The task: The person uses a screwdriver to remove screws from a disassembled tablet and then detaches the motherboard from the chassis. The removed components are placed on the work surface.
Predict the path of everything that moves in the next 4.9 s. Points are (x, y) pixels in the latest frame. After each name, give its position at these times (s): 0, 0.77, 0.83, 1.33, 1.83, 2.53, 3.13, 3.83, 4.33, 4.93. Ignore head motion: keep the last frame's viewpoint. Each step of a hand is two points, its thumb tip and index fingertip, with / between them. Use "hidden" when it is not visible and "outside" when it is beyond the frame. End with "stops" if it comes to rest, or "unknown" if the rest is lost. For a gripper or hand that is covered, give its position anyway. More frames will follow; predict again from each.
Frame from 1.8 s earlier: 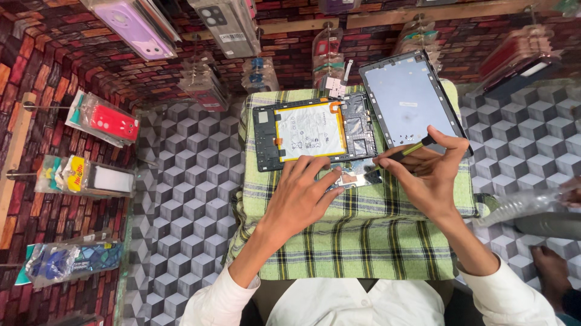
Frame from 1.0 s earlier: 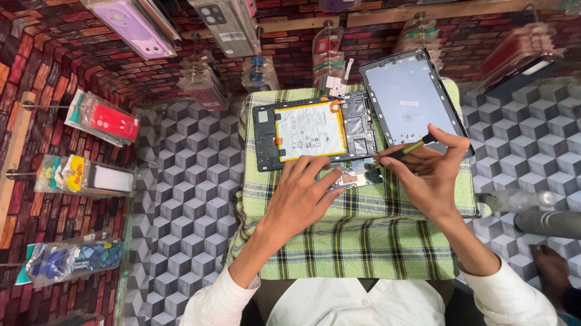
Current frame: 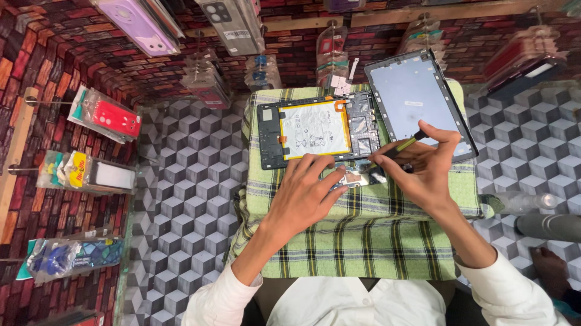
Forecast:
right hand: (383, 156)/(418, 129) (380, 159)/(416, 136) (380, 159)/(416, 137) (382, 157)/(418, 134) (383, 156)/(419, 132) (386, 154)/(425, 135) (390, 154)/(429, 133) (388, 154)/(428, 131) (388, 153)/(427, 130) (383, 156)/(417, 123)

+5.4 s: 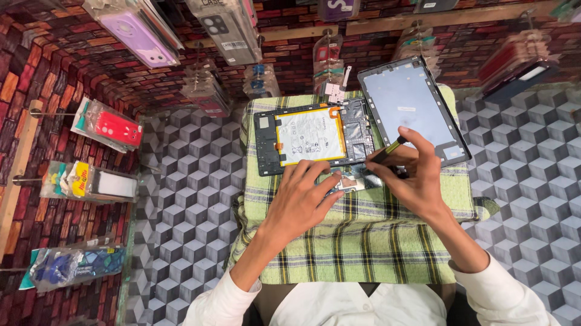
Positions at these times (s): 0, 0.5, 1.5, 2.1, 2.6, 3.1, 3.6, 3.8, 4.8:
black and green screwdriver: (386, 152) (390, 150) (393, 150) (390, 153) (390, 153) (396, 155) (401, 169) (402, 170) (411, 174)
right hand: (373, 164)/(402, 126) (375, 163)/(406, 124) (377, 162)/(411, 123) (375, 165)/(408, 125) (375, 166)/(406, 127) (378, 168)/(416, 137) (382, 180)/(417, 147) (384, 181)/(415, 148) (385, 180)/(426, 163)

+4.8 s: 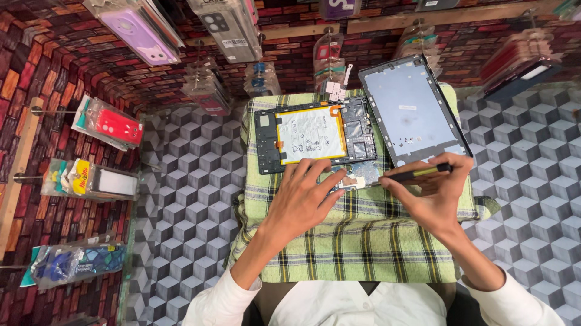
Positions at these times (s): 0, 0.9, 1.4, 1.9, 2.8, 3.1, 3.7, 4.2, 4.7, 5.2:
black and green screwdriver: (414, 174) (410, 187) (437, 187) (438, 181) (434, 173) (418, 171) (406, 174) (404, 174) (401, 175) (398, 180)
blue tablet motherboard: (353, 177) (354, 176) (353, 170) (349, 161) (341, 175) (347, 179) (354, 179) stops
left hand: (341, 193)/(341, 172) (342, 196)/(340, 168) (330, 187)/(334, 172) (325, 168)/(336, 147) (339, 194)/(341, 159) (347, 206)/(345, 162) (343, 199)/(347, 170) (347, 199)/(349, 171) (347, 198)/(349, 163) (348, 198)/(349, 162)
right hand: (388, 180)/(430, 163) (384, 191)/(424, 178) (404, 183)/(461, 177) (407, 178)/(462, 169) (403, 173)/(457, 160) (393, 176)/(435, 152) (385, 180)/(418, 153) (385, 182)/(416, 154) (383, 183)/(413, 158) (382, 185)/(410, 169)

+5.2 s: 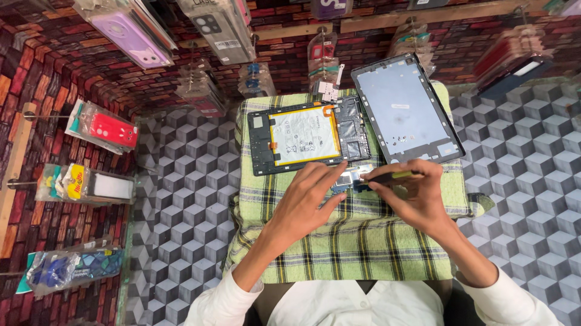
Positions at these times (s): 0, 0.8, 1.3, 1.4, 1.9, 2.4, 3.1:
black and green screwdriver: (391, 177) (410, 165) (406, 167) (406, 167) (408, 166) (406, 162) (406, 162)
left hand: (343, 197)/(343, 161) (343, 197)/(345, 164) (343, 198)/(344, 169) (345, 201)/(344, 177) (370, 286)/(370, 266) (378, 305)/(377, 286) (391, 319)/(389, 299)
right hand: (376, 183)/(403, 166) (389, 173)/(429, 142) (388, 173)/(423, 145) (388, 173)/(423, 145) (389, 172)/(425, 143) (387, 169)/(426, 138) (388, 168)/(426, 136)

